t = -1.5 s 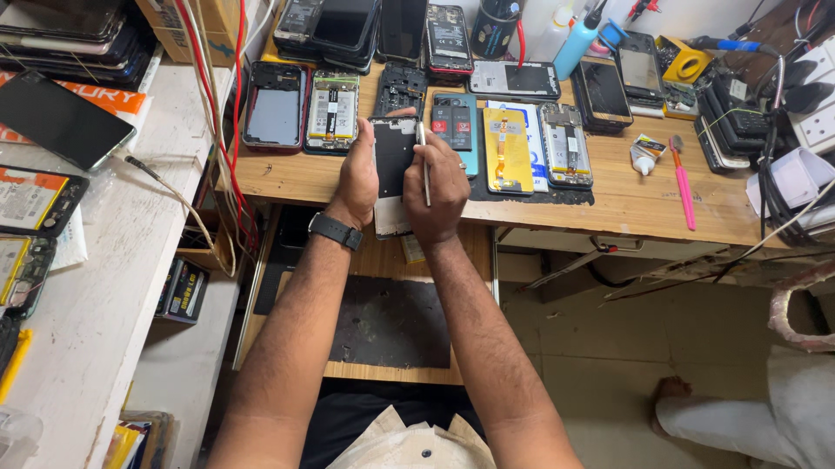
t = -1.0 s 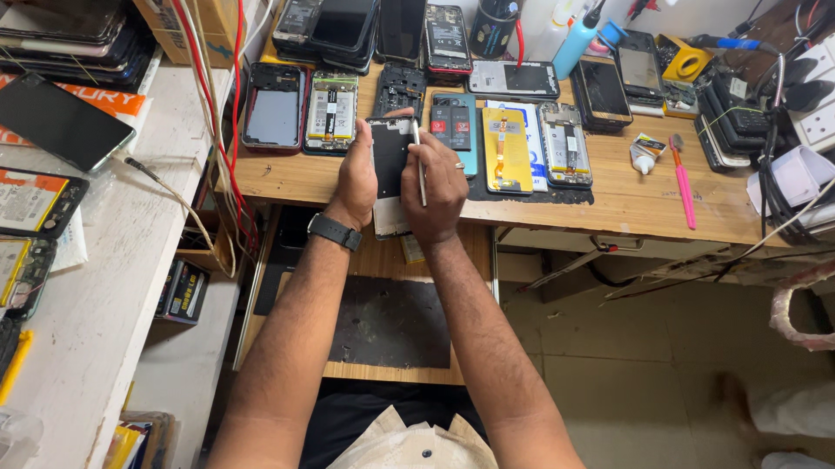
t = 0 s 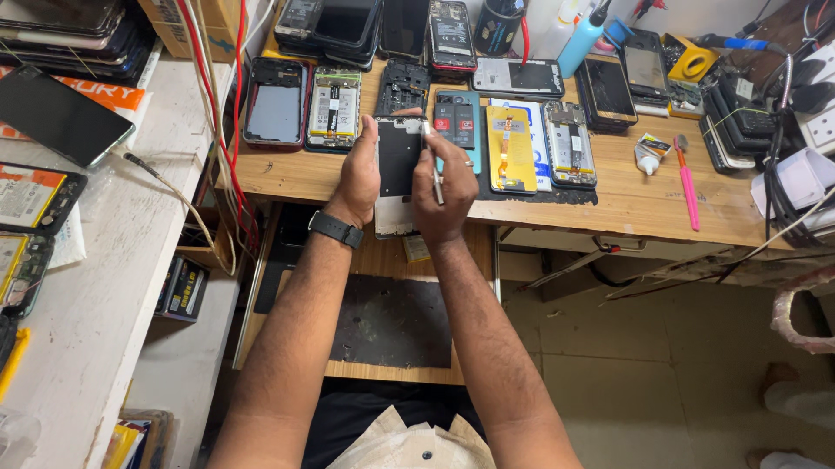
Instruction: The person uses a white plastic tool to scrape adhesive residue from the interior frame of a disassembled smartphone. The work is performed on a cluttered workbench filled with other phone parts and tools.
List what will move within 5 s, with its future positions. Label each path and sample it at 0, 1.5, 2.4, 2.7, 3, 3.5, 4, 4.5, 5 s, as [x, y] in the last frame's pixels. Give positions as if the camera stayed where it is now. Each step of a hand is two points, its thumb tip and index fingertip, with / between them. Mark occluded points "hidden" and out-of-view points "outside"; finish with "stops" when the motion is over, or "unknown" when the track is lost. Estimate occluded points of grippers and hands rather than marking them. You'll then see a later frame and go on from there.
white scraping tool: [433, 167] [460, 151] [468, 131] [466, 131] [473, 131] [466, 131] [467, 132] [470, 135] [467, 138]
right hand: [429, 153]/[431, 136] [436, 136]/[442, 127] [437, 126]/[437, 122] stops

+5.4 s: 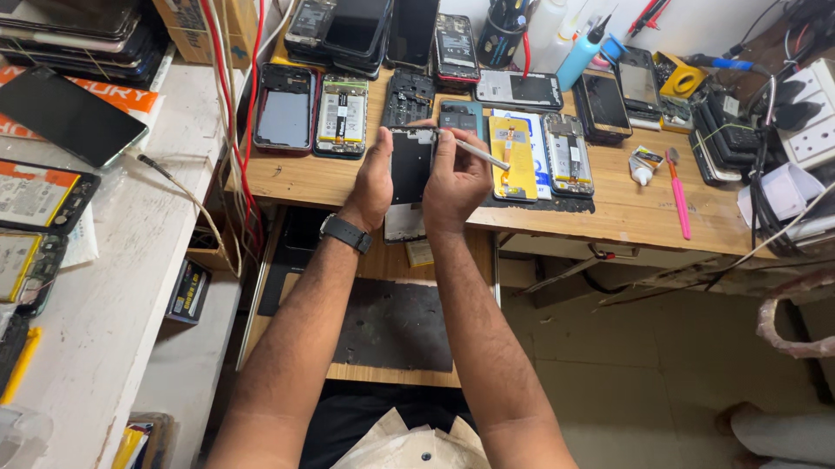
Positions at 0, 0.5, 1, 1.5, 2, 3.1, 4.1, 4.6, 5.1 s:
white scraping tool: [474, 150] [466, 162] [467, 157] [467, 166] [468, 166] [472, 166] [445, 251] [434, 268] [433, 275]
right hand: [448, 135]/[449, 132] [445, 140]/[448, 140] [441, 139]/[446, 140] [448, 138]/[448, 143] [445, 136]/[447, 142] [446, 139]/[446, 142] [428, 223]/[438, 228] [429, 260]/[430, 253] [430, 268]/[430, 262]

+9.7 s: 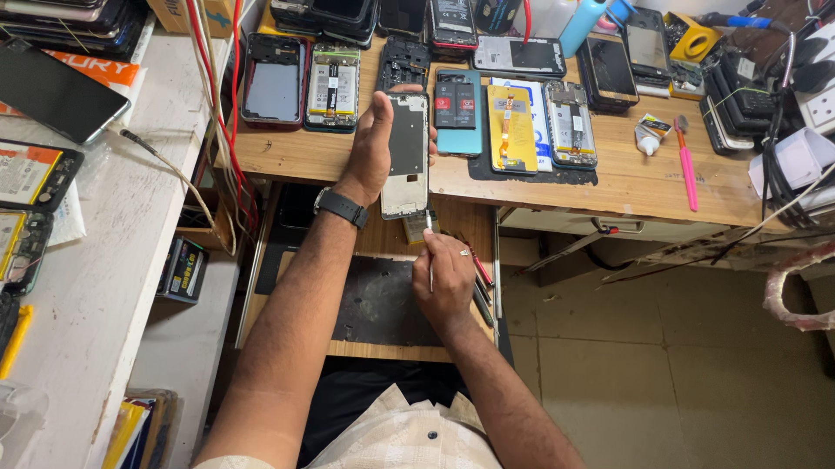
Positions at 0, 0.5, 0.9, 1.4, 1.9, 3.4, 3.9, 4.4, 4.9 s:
disassembled smartphone frame: [406, 155] [406, 154] [405, 155] [405, 154] [388, 136] [387, 146] stops
white scraping tool: [431, 253] [429, 253] [429, 253] [436, 255] [450, 211] [454, 149] [456, 187] [438, 195] [438, 193]
left hand: [376, 93]/[419, 89] [375, 95]/[418, 87] [374, 95]/[417, 87] [365, 93]/[418, 86] [322, 91]/[373, 65] [424, 173]/[400, 114] [428, 171]/[411, 107] stops
right hand: [428, 250]/[428, 232] [426, 252]/[426, 233] [425, 252]/[427, 234] [426, 247]/[431, 235] [406, 216]/[445, 189] [427, 178]/[456, 120] [447, 170]/[452, 154] [432, 176]/[432, 169] [431, 176]/[431, 171]

